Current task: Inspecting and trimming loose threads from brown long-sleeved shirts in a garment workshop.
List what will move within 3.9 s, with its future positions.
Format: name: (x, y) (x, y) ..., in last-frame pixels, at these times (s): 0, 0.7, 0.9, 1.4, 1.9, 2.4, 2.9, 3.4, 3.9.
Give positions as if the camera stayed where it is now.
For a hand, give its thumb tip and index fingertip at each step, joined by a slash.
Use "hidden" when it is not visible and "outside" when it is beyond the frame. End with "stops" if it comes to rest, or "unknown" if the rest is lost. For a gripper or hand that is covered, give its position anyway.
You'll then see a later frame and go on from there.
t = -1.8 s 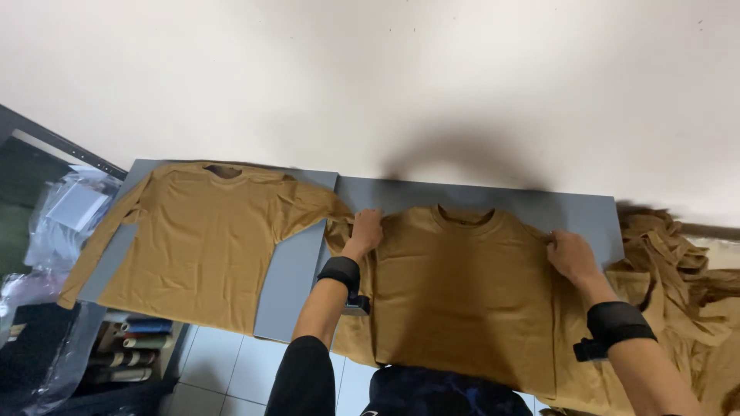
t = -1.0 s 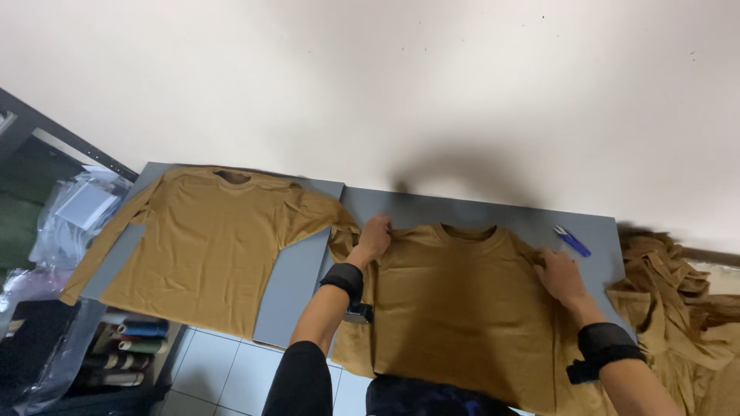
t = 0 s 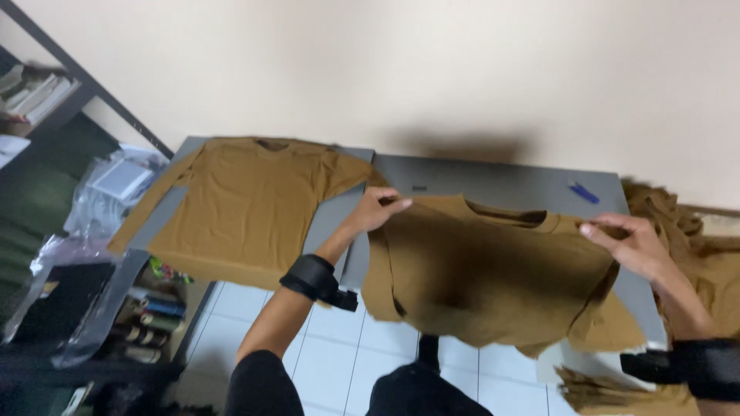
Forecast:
brown long-sleeved shirt: (491, 283) (453, 304) (417, 301) (306, 304) (275, 294) (263, 248) (290, 215) (295, 186) (277, 192)
left hand: (409, 203)/(405, 204) (353, 257)/(351, 252) (315, 265)/(315, 262) (217, 263)/(217, 266) (188, 240)/(164, 236) (83, 193)/(89, 187) (127, 143)/(121, 136) (249, 142)/(253, 129) (244, 164)/(252, 134)
right hand: (585, 231)/(588, 226) (562, 281)/(561, 273) (511, 274)/(516, 268) (333, 292)/(351, 287) (310, 279)/(318, 253) (385, 241)/(397, 228) (419, 203)/(416, 201) (339, 162)/(347, 145) (325, 180)/(334, 157)

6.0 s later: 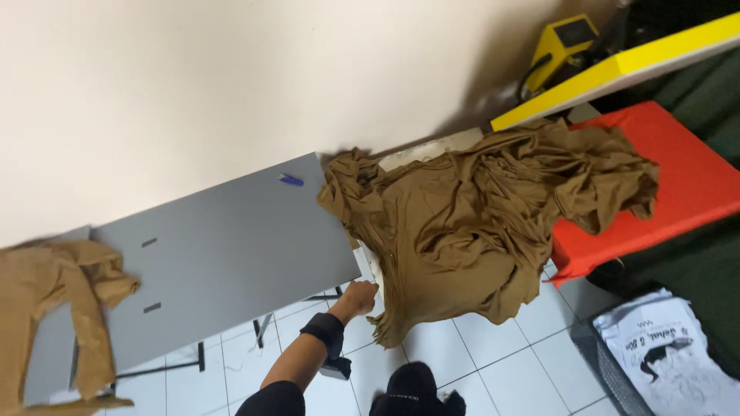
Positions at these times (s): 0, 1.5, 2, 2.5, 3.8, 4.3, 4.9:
brown long-sleeved shirt: (445, 248) (423, 263) (420, 262) (414, 278) (518, 374) outside outside
left hand: (370, 300)/(372, 291) (402, 223)/(399, 221) (393, 242)/(395, 238) (373, 214)/(369, 217) outside outside outside
right hand: outside/(528, 405) (449, 240)/(448, 222) (453, 250)/(430, 232) (443, 259)/(439, 256) (582, 237)/(574, 231) (506, 307)/(494, 289) unknown

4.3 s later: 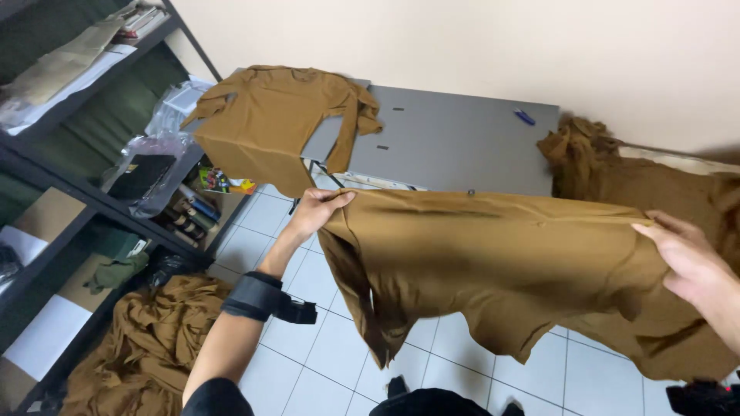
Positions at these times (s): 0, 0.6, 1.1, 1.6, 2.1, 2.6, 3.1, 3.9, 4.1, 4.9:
brown long-sleeved shirt: (497, 266) (456, 247) (441, 148) (440, 164) (431, 153) (414, 150) (419, 175) (432, 165) (429, 168) (435, 182)
left hand: (352, 199)/(351, 205) (317, 192)/(319, 200) (347, 67)/(351, 74) (358, 151)/(360, 141) (330, 150)/(324, 147) (386, 152)/(391, 130) (410, 151)/(420, 137) (452, 131)/(458, 124) (453, 139)/(458, 138) (450, 150)/(450, 154)

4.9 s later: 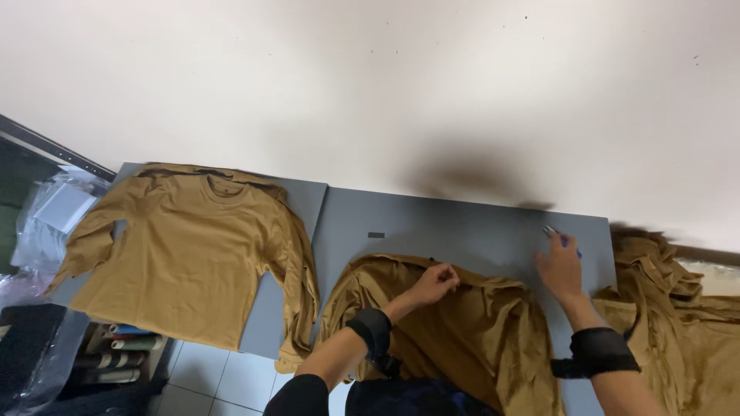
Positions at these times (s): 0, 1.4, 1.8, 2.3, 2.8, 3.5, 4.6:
blue thread snips: (561, 239) (488, 279) (486, 276) (479, 297) (477, 295) (471, 289) (471, 292)
left hand: (458, 278)/(456, 279) (438, 265)/(436, 261) (428, 265)/(427, 254) (446, 275)/(449, 273) (449, 266)/(443, 269) (454, 270)/(445, 271) (456, 275)/(450, 278)
right hand: (535, 253)/(541, 237) (466, 273)/(464, 276) (465, 267)/(464, 269) (463, 286)/(460, 269) (472, 277)/(461, 277) (472, 275)/(470, 276) (468, 278)/(474, 282)

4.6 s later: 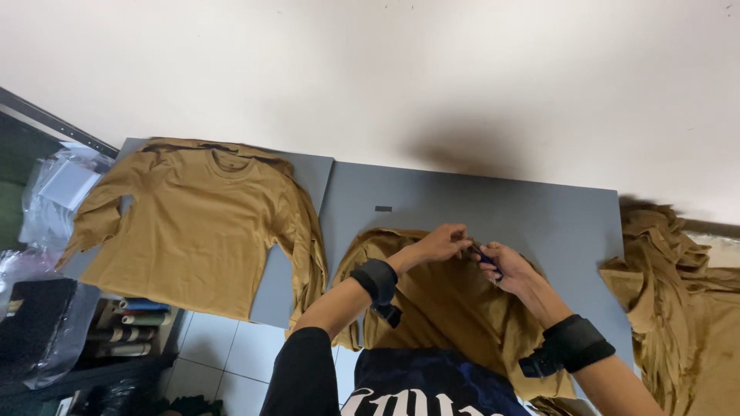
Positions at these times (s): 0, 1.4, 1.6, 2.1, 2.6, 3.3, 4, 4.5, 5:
brown long-sleeved shirt: (453, 306) (436, 304) (437, 301) (432, 304) (438, 294) (443, 300) (444, 288) (445, 292) (441, 286)
blue thread snips: (487, 259) (515, 253) (509, 252) (494, 248) (479, 245) (485, 243) (487, 236) (478, 227) (488, 229)
left hand: (471, 243)/(464, 246) (358, 288)/(354, 293) (300, 390)/(290, 392) (292, 345)/(281, 349) (445, 250)/(438, 242) (461, 241)/(458, 243) (456, 226)/(456, 226) (460, 225)/(457, 224) (457, 209)/(455, 210)
right hand: (483, 246)/(488, 249) (493, 254)/(495, 250) (477, 256)/(474, 246) (453, 246)/(451, 241) (462, 245)/(462, 241) (470, 241)/(474, 231) (484, 224)/(478, 222) (464, 225)/(479, 224) (483, 221)/(480, 222)

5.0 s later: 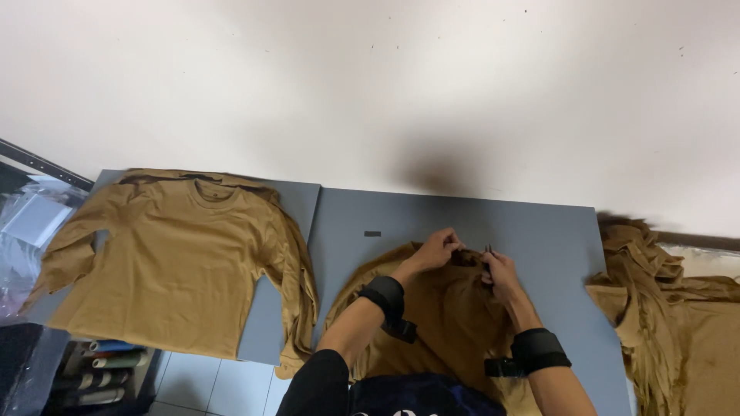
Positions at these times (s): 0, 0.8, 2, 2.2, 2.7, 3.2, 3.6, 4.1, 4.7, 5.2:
brown long-sleeved shirt: (445, 321) (449, 328) (447, 324) (447, 324) (448, 324) (441, 329) (435, 331) (434, 333) (448, 333) (456, 320)
blue thread snips: (488, 261) (502, 268) (478, 272) (478, 271) (481, 274) (508, 265) (489, 265) (488, 263) (497, 271) (469, 294)
left hand: (457, 242)/(456, 243) (457, 243)/(457, 246) (459, 242)/(459, 245) (460, 243)/(459, 246) (460, 246)/(461, 249) (366, 288)/(367, 294) outside (280, 358)/(261, 358) (403, 267)/(393, 261) (442, 255)/(426, 256)
right hand: (483, 253)/(479, 254) (496, 248)/(485, 250) (481, 258)/(470, 257) (482, 257)/(470, 255) (484, 258)/(474, 259) (489, 262)/(491, 265) (473, 268)/(478, 269) (472, 267)/(488, 260) (488, 269)/(496, 264) (467, 297)/(466, 290)

